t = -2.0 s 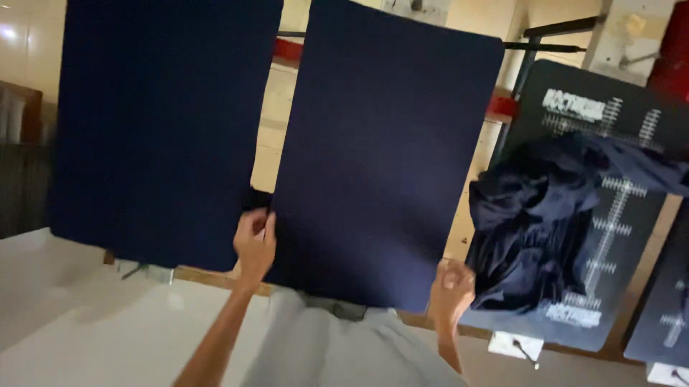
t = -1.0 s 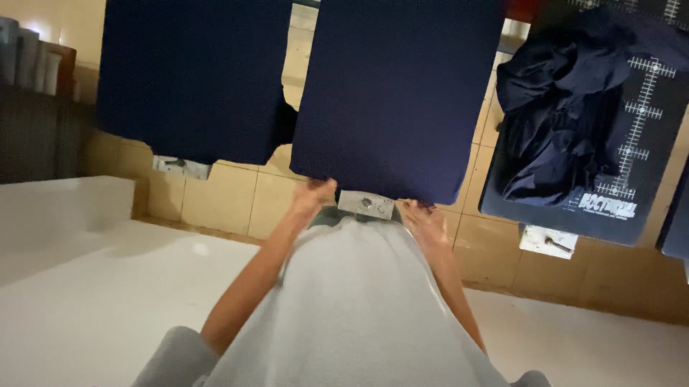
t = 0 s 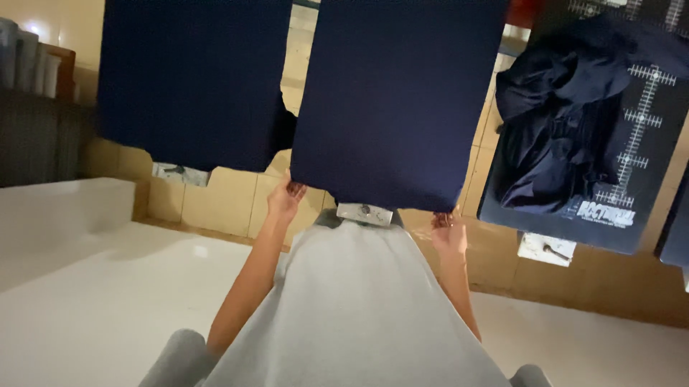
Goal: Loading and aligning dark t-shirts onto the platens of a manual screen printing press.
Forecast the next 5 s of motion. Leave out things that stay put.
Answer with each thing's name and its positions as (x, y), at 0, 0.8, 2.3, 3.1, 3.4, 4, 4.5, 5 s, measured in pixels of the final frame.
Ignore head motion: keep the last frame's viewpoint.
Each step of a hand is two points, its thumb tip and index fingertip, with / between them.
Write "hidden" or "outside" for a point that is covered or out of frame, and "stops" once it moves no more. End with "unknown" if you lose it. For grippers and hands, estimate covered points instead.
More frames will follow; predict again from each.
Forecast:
navy t-shirt: (393, 99) (395, 101) (398, 72) (407, 71) (395, 70) (397, 81) stops
navy t-shirt with red print: (560, 116) (560, 116) (560, 116) (560, 116) (560, 116) (560, 116) (549, 119) (587, 151)
left hand: (286, 174)/(293, 175) (293, 160)/(289, 160) (331, 170)/(323, 161) outside (368, 81)/(328, 39) (369, 170)/(360, 157) (587, 107)/(576, 98) (588, 224)/(602, 196)
right hand: (457, 208)/(448, 210) (462, 192)/(463, 193) (419, 185)/(432, 178) outside (429, 91)/(481, 79) (503, 188)/(539, 177) (615, 219)/(648, 204) (626, 217)/(633, 205)

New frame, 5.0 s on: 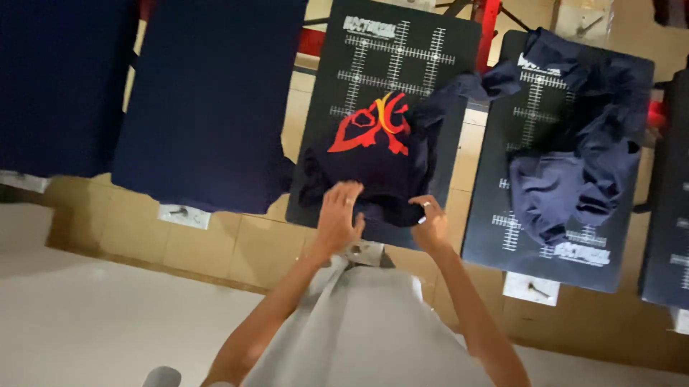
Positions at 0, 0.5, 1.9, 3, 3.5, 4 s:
navy t-shirt with red print: (371, 156) (381, 170) (367, 185) (411, 18) (385, 121) (390, 124)
left hand: (363, 219)/(365, 191) (393, 196)/(366, 167) (304, 160)/(298, 155) unknown
right hand: (414, 216)/(411, 203) (426, 175)/(425, 159) (409, 166)/(409, 162) (623, 38)/(648, 22) (447, 202)/(453, 191) (430, 55)/(435, 43)

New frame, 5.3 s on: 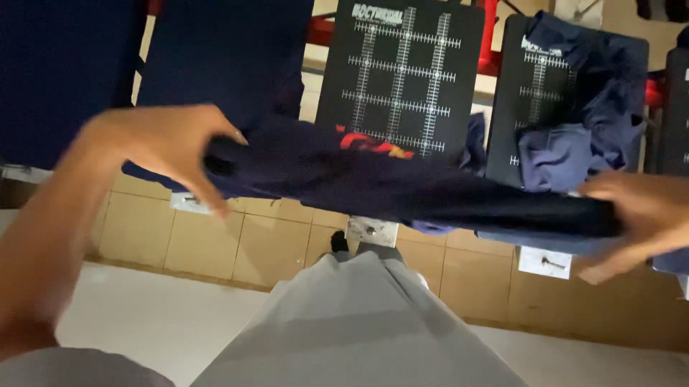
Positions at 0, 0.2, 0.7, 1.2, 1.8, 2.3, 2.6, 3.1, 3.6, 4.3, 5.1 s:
navy t-shirt with red print: (377, 177) (392, 157) (405, 149) (397, 206) (417, 191) (400, 215) (389, 218) (367, 263) (379, 229) (382, 171) (392, 109)
left hand: (219, 188)/(234, 132) (253, 146)/(260, 127) (263, 156)/(251, 142) (269, 203)/(253, 177) (280, 197)/(267, 168) (249, 224)/(245, 191) (282, 226)/(269, 212) (310, 237)/(308, 226) (304, 228)/(306, 218) (327, 94)/(317, 81) (325, 64)/(317, 56)
right hand: (544, 215)/(550, 206) (553, 203)/(538, 192) (569, 192)/(571, 189) (555, 235)/(566, 223) (543, 256)/(560, 248) (550, 253)/(548, 217) (500, 249)/(515, 239) (445, 269)/(451, 268) (454, 240)/(459, 229) (474, 151)/(476, 137) (467, 106)/(482, 97)

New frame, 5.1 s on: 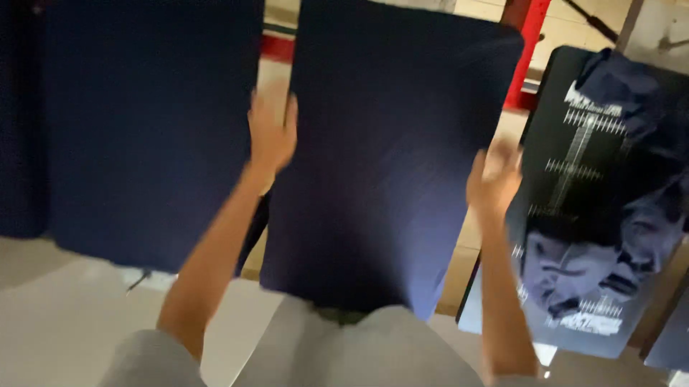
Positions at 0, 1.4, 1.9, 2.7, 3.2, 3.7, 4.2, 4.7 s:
navy t-shirt with red print: (382, 161) (378, 164) (376, 167) (377, 176) (378, 175) (382, 162) (382, 156) (377, 174)
left hand: (290, 99)/(279, 85) (263, 244)/(254, 238) (317, 7)/outside (292, 14)/(297, 7) (296, 13)/(295, 10) outside (284, 160)/(277, 155) (270, 251)/(265, 250)
right hand: (483, 154)/(505, 145) (444, 286)/(452, 286) (489, 47)/(499, 29) (536, 58)/(533, 62) (494, 69)/(505, 58) (531, 31)/(533, 29) (458, 218)/(469, 224) (436, 281)/(438, 280)

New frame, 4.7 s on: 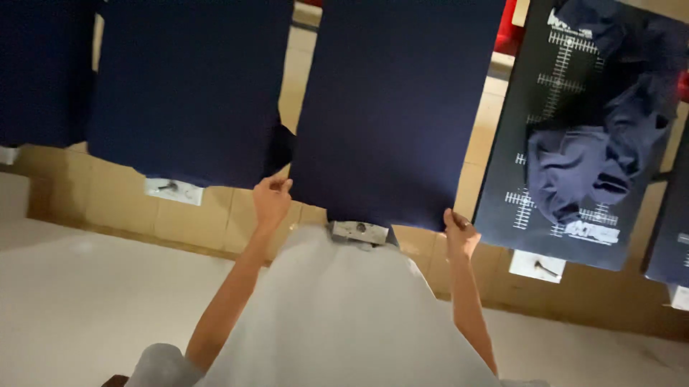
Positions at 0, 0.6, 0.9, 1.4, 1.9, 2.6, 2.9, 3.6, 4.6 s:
navy t-shirt with red print: (390, 108) (384, 111) (384, 113) (383, 121) (380, 116) (253, 71) stops
navy t-shirt with red print: (603, 129) (603, 129) (603, 129) (603, 129) (603, 129) (603, 129) (439, 112) (432, 145) (417, 117)
left hand: (288, 178)/(284, 178) (274, 175)/(272, 178) (277, 178)/(285, 183) (323, 205)/(319, 194) (320, 207)/(317, 220) (520, 161)/(516, 146) (493, 147)/(468, 135) (435, 168)/(400, 207) (294, 138)/(301, 141)
right hand: (445, 207)/(446, 209) (452, 207)/(450, 217) (447, 216)/(437, 224) (398, 222)/(397, 221) (392, 226)/(393, 231) (567, 145)/(605, 136) (444, 194)/(452, 199) (599, 189)/(610, 183) (543, 216)/(547, 204)

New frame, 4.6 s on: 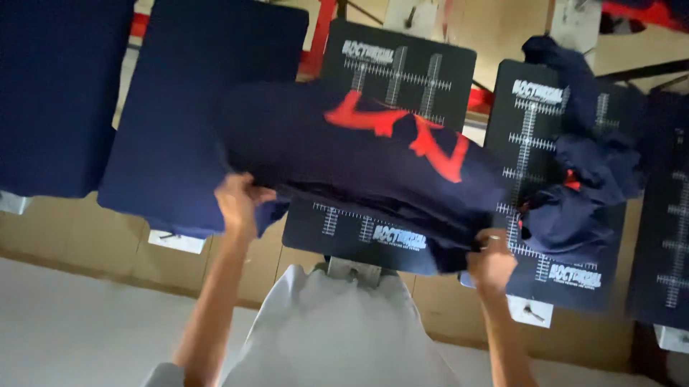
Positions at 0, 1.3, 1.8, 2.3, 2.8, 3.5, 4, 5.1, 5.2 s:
navy t-shirt with red print: (371, 156) (378, 159) (375, 171) (428, 29) (389, 138) (391, 140) (383, 195) (392, 271) (405, 235)
left hand: (237, 173)/(245, 176) (399, 225)/(394, 236) (192, 71)/(199, 39) (247, 24)/outside (341, 161)/(328, 158) (347, 108)/(332, 97) (206, 184)/(209, 144) (231, 267)/(205, 237) (242, 240)/(220, 219)
right hand: (481, 246)/(483, 234) (337, 183)/(333, 175) unknown

